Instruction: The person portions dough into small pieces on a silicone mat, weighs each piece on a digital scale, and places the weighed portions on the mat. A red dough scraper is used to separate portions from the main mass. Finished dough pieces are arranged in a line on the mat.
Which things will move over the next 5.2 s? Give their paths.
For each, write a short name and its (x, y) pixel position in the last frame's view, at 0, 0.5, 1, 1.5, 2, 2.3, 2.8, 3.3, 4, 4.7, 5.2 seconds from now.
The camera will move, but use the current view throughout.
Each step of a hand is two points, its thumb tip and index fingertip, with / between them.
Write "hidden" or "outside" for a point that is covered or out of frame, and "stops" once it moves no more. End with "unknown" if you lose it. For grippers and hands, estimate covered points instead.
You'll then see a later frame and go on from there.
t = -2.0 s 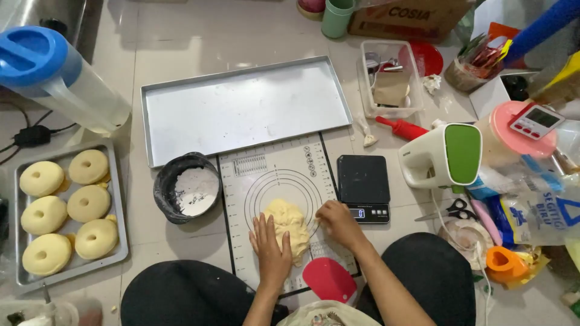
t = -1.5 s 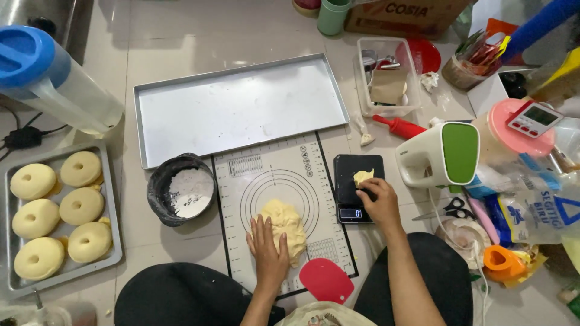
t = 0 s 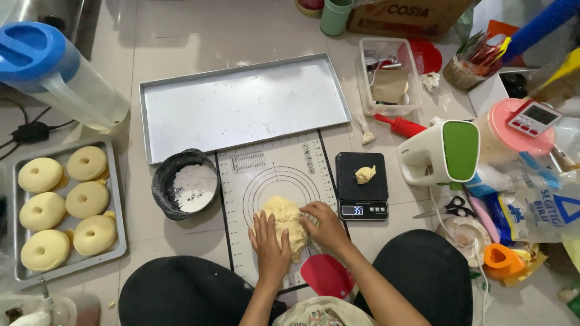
right hand: (300, 219)/(299, 210) (300, 217)/(300, 216) (316, 207)/(313, 204) (366, 178)/(364, 178) (351, 188)/(349, 187) (311, 219)/(311, 208) (303, 217)/(301, 202) (305, 215)/(305, 211) (376, 176)/(375, 165) (308, 220)/(303, 204) (308, 216)/(308, 210)

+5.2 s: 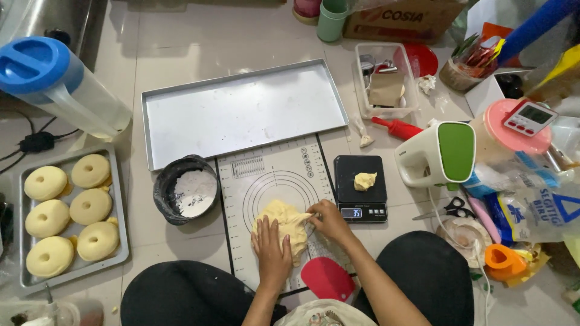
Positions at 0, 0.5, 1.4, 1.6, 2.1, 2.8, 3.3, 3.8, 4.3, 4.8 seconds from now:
right hand: (308, 219)/(307, 213) (338, 217)/(337, 217) (348, 193)/(353, 187) (342, 191)/(360, 162) (303, 216)/(311, 186) (288, 230)/(286, 204) (355, 185)/(381, 169) (357, 181)/(362, 169) (364, 184)/(362, 177) (369, 181)/(370, 171)

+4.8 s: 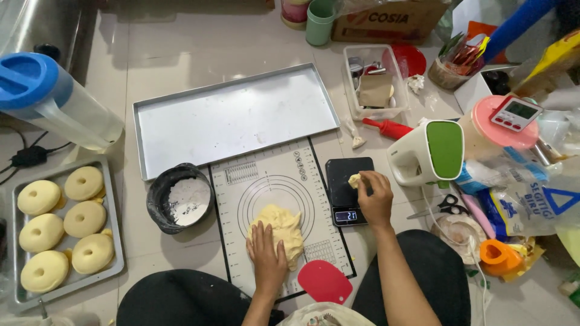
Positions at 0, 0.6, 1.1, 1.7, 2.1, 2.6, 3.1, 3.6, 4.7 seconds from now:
small yellow dough piece: (354, 181) (345, 184) (346, 199) (346, 199) (346, 199) (346, 199) (331, 210) (246, 188) (214, 170)
black digital kitchen scale: (352, 191) (352, 191) (352, 191) (350, 196) (343, 207) stops
left hand: (280, 242)/(270, 224) (280, 242)/(270, 224) (313, 242)/(313, 223) (341, 230)/(325, 206) (324, 249)/(314, 227) (254, 254)/(252, 241) (255, 248)/(254, 235) (223, 220)/(208, 199) (227, 213)/(215, 198)
right hand: (361, 182)/(361, 173) (348, 185)/(349, 180) (392, 175)/(384, 176) (384, 174)/(378, 185) (365, 204)/(374, 199) (358, 210)/(359, 206) (337, 212)/(337, 207) (259, 186)/(252, 178) (218, 162)/(220, 154)

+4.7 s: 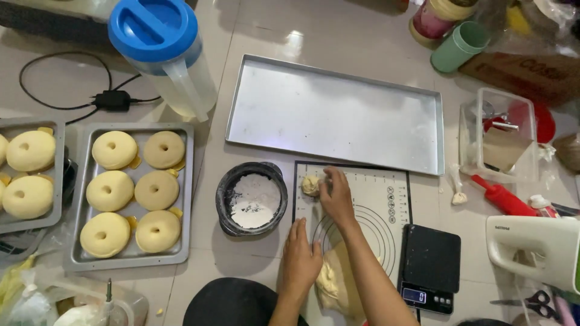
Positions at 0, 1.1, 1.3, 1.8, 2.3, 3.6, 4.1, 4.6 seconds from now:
red dough scraper: outside outside outside outside outside outside outside (363, 254)
left hand: (315, 241)/(304, 218) (319, 241)/(310, 225) (316, 240)/(310, 224) (314, 242)/(308, 225) (335, 223)/(330, 199) (357, 291)/(355, 275) (339, 297)/(337, 277) (348, 288)/(334, 262)
right hand: (321, 181)/(323, 171) (327, 194)/(314, 183) (333, 219)/(327, 201) (377, 280)/(374, 275) (365, 279)/(361, 271) (402, 308)/(400, 294) outside (390, 275)/(385, 272)

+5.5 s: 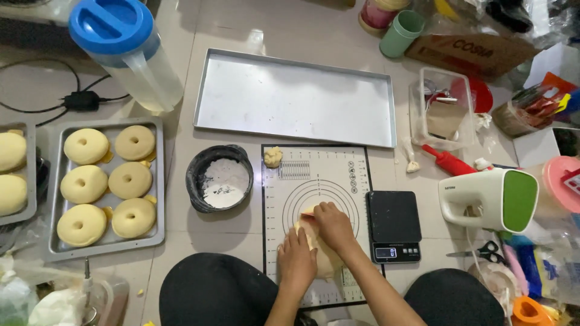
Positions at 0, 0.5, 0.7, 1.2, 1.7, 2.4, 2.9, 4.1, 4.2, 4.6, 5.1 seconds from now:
small yellow dough piece: hidden hidden (363, 226) (358, 219) (360, 218) (422, 216) (447, 218) (404, 212) (403, 213) (403, 215) (400, 210)
red dough scraper: (309, 216) (380, 214) (386, 228) (355, 303) stops
right hand: (317, 220)/(320, 219) (385, 214)/(395, 207) (392, 233)/(398, 218) (352, 241)/(360, 220) (356, 224)/(358, 221) (434, 216)/(440, 208) (461, 217)/(469, 214) (388, 224)/(385, 218) (398, 222)/(397, 218) (411, 219)/(410, 214) (408, 221)/(401, 211)

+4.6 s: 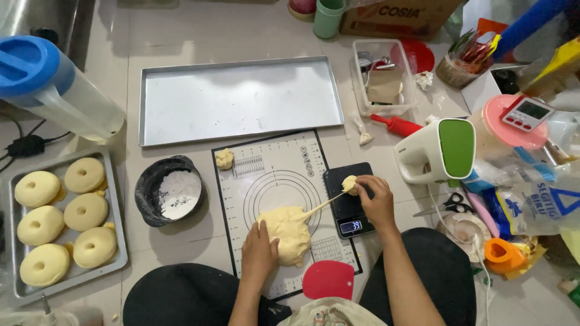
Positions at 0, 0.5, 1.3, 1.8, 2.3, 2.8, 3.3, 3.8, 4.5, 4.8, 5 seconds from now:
small yellow dough piece: (350, 185) (349, 181) (349, 181) (348, 184) (350, 184) (350, 184) (350, 184) (351, 183) (357, 180) (366, 184) (367, 186)
left hand: (277, 240)/(262, 220) (277, 240)/(263, 220) (277, 240)/(262, 220) (277, 240)/(263, 220) (277, 240)/(262, 220) (278, 240)/(263, 220) (273, 231)/(262, 219) (269, 229)/(254, 215) (273, 230)/(261, 216) stops
right hand: (357, 186)/(356, 182) (358, 190)/(351, 181) (346, 191)/(343, 190) (354, 182)/(352, 176) (368, 178)/(371, 165) (321, 215)/(312, 198) (313, 218)/(316, 218) (354, 190)/(347, 181) (373, 180)/(373, 177) (392, 175)/(394, 173) (392, 177)/(392, 174)

